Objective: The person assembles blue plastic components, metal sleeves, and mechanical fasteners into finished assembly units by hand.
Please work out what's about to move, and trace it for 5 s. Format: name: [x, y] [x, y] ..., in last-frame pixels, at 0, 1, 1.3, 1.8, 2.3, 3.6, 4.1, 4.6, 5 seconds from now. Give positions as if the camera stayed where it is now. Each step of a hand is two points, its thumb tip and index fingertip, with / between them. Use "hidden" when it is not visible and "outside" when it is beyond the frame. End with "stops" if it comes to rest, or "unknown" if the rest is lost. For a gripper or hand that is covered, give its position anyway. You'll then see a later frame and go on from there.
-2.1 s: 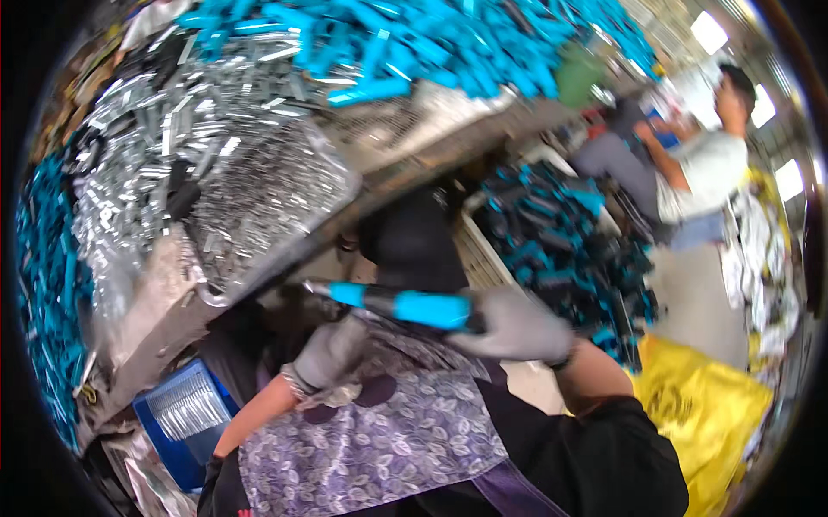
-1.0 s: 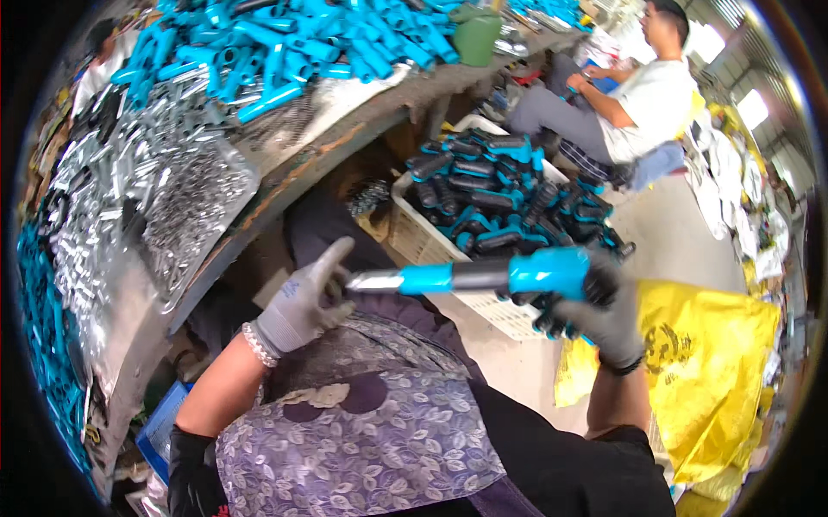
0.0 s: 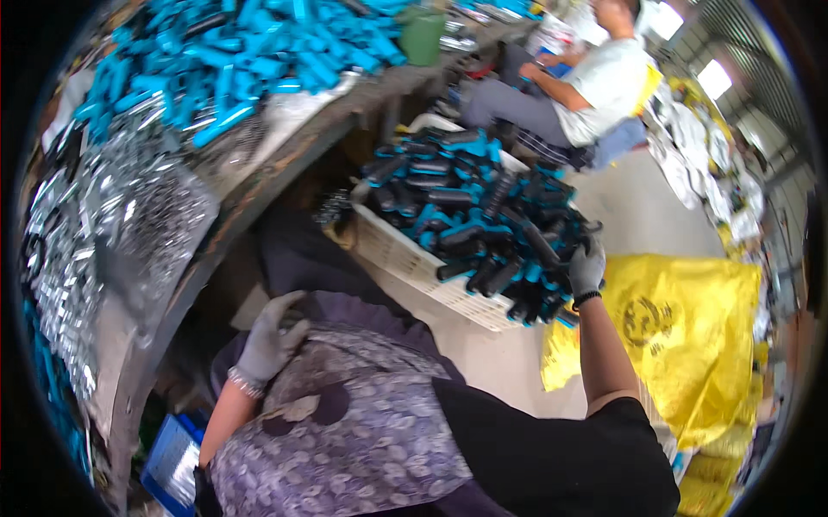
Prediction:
metal shaft with cylindrical head: hidden hidden hidden hidden [114, 378] [214, 403] [235, 439] [176, 496] [172, 486]
silver metal sleeve: hidden hidden [191, 143] [224, 123] [209, 270] hidden hidden hidden hidden
left hand: [305, 326]/[300, 298] [209, 397]/[199, 377] [141, 351]/[130, 328] [74, 240]/[66, 238] [88, 380]/[91, 354] [204, 401]/[224, 396] [232, 448]/[206, 418] [183, 489]/[179, 485] [182, 477]/[178, 478]
right hand: [584, 245]/[586, 237] [191, 150]/[183, 152] [198, 148]/[187, 138] [221, 128]/[224, 103] [213, 279]/[205, 244] [190, 340]/[172, 331] [223, 420]/[219, 408] [242, 314]/[243, 304] [252, 314]/[255, 308]

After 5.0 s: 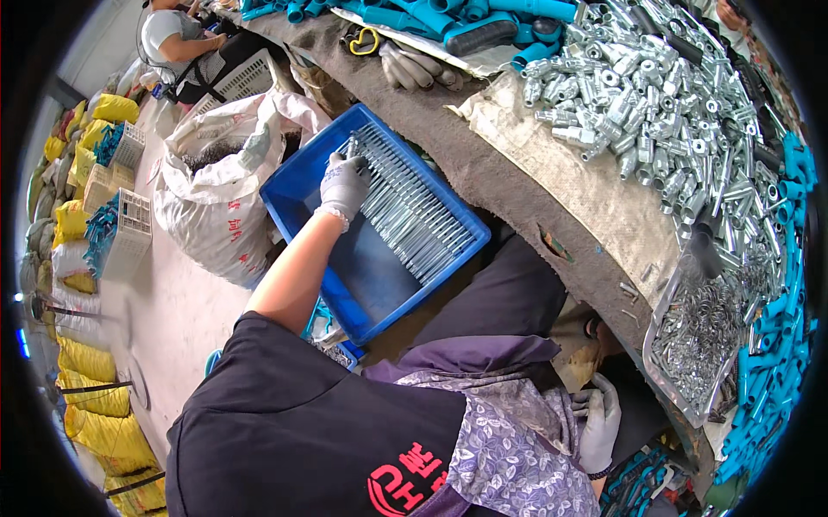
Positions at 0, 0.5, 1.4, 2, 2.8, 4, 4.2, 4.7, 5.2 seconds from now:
metal shaft with cylindrical head: [351, 153] [353, 159] [561, 354] [556, 415] [546, 426] [547, 426] [549, 424] [554, 418] [549, 408]
thin metal rod with cylindrical end: hidden hidden [569, 398] [612, 431] [595, 427] [583, 432] hidden hidden hidden
blue slotted plastic housing: [742, 373] [742, 373] [742, 373] [742, 373] [742, 373] [742, 373] [742, 373] [742, 373] [752, 347]
left hand: [366, 173]/[363, 165] [376, 175]/[369, 170] [533, 385]/[557, 376] [548, 421]/[555, 404] [539, 426]/[547, 412] [538, 420]/[547, 413] [547, 420]/[552, 412] [538, 411]/[549, 400] [542, 405]/[550, 394]
right hand: [597, 391]/[594, 378] [587, 385]/[586, 370] [565, 400]/[574, 388] [616, 429]/[621, 430] [593, 426]/[593, 421] [598, 428]/[589, 423] [593, 424]/[589, 420] [608, 420]/[607, 416] [748, 355]/[763, 339]

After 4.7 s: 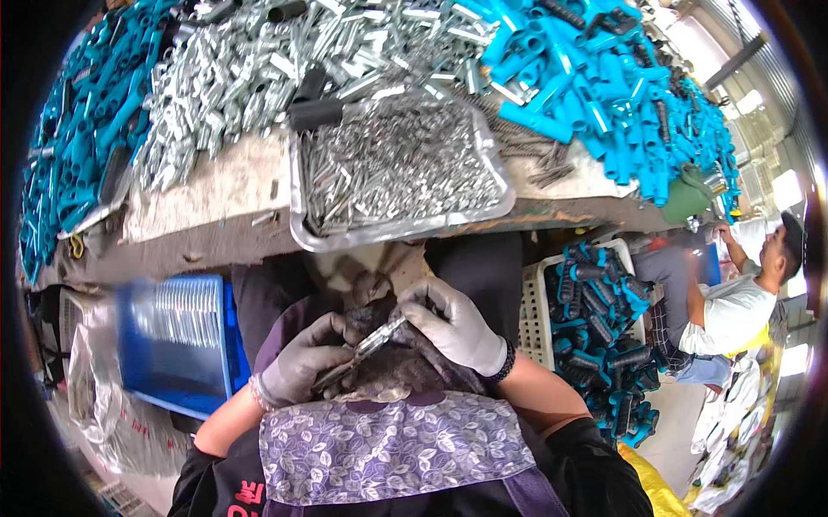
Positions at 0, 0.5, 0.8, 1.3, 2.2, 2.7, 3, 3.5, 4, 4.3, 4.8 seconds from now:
metal shaft with cylindrical head: [362, 350] [354, 345] [341, 345] [340, 362] [347, 374] hidden hidden hidden hidden hidden hidden
blue slotted plastic housing: [536, 123] [525, 94] [489, 265] [426, 308] [390, 345] [361, 338] [358, 322] [349, 323] [340, 329] [343, 329] [361, 333]
left hand: [349, 356]/[350, 340] [344, 349]/[342, 335] [325, 343]/[331, 335] [330, 350]/[333, 347] [349, 345]/[361, 329] [356, 360]/[368, 327] [348, 346]/[363, 322] [337, 342]/[356, 327] [334, 342]/[351, 337] [337, 343]/[353, 335] [352, 365]/[361, 336]
right hand: [411, 304]/[412, 301] [526, 103]/[528, 77] [516, 248]/[524, 214] [443, 288]/[435, 280] [396, 331]/[396, 321] [355, 328]/[354, 311] [355, 210]/[351, 195] [355, 206]/[340, 194] [359, 324]/[353, 317] [357, 340]/[353, 338] [361, 355]/[349, 313]

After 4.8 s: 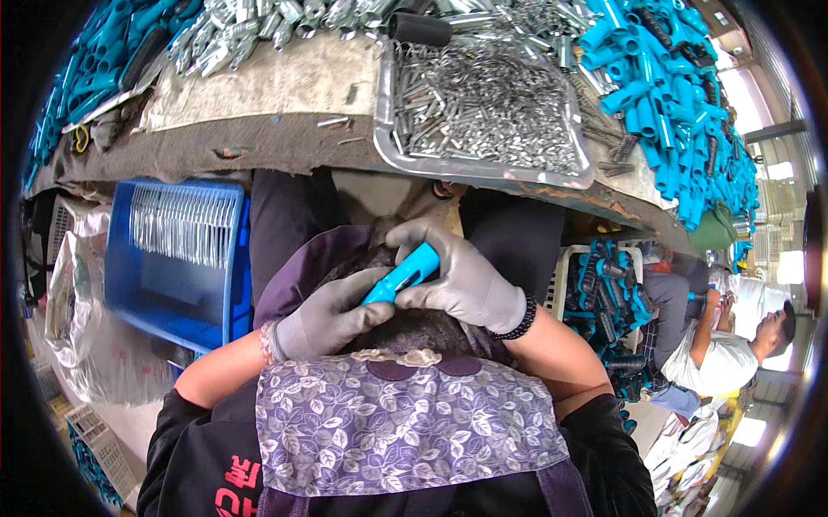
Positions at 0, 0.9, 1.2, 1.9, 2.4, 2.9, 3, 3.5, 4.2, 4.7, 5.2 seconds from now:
metal shaft with cylindrical head: hidden hidden [382, 328] hidden hidden [373, 324] [371, 326] [367, 326] [362, 326] [352, 335] [354, 337]
blue slotted plastic housing: [401, 278] [411, 239] [407, 245] [421, 257] [421, 262] [392, 252] [391, 250] [386, 244] [380, 234] [376, 241] [381, 247]
left hand: [389, 311]/[397, 281] [410, 285]/[424, 242] [383, 253]/[417, 230] [398, 279]/[420, 234] [394, 287]/[413, 242] [376, 260]/[411, 251] [377, 249]/[409, 252] [365, 240]/[403, 250] [339, 216]/[404, 249] [330, 219]/[395, 281] [344, 225]/[400, 272]
right hand: [400, 301]/[396, 253] [552, 143]/[548, 134] [446, 264]/[458, 242] [423, 278]/[430, 237] [425, 287]/[411, 251] [498, 203]/[507, 201] [551, 155]/[562, 156] [562, 146]/[563, 144] [538, 201]/[536, 191] [418, 262]/[410, 246] [432, 256]/[424, 250]

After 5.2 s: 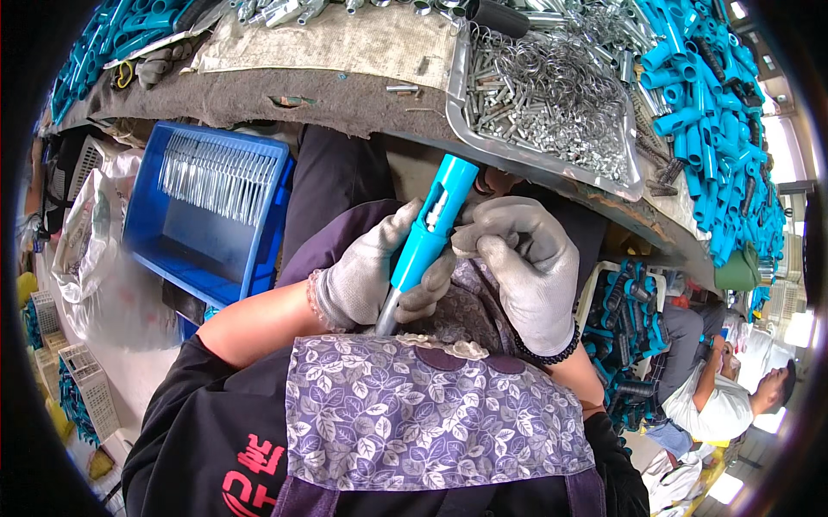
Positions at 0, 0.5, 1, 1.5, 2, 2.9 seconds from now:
metal shaft with cylindrical head: [389, 311] [390, 312] [391, 328] [405, 296] [394, 234] hidden
blue slotted plastic housing: [433, 222] [439, 225] [447, 256] [417, 179] [379, 136] [452, 278]
black plastic sleeve: hidden hidden hidden hidden [416, 250] [499, 262]
left hand: [398, 194]/[449, 252] [406, 193]/[441, 260] [416, 221]/[474, 272] [374, 179]/[449, 220] [350, 120]/[402, 139] [449, 279]/[454, 274]
right hand: [486, 240]/[480, 232] [469, 248]/[468, 241] [461, 283]/[503, 208] [435, 278]/[415, 263] [384, 241]/[420, 242] [486, 283]/[531, 234]

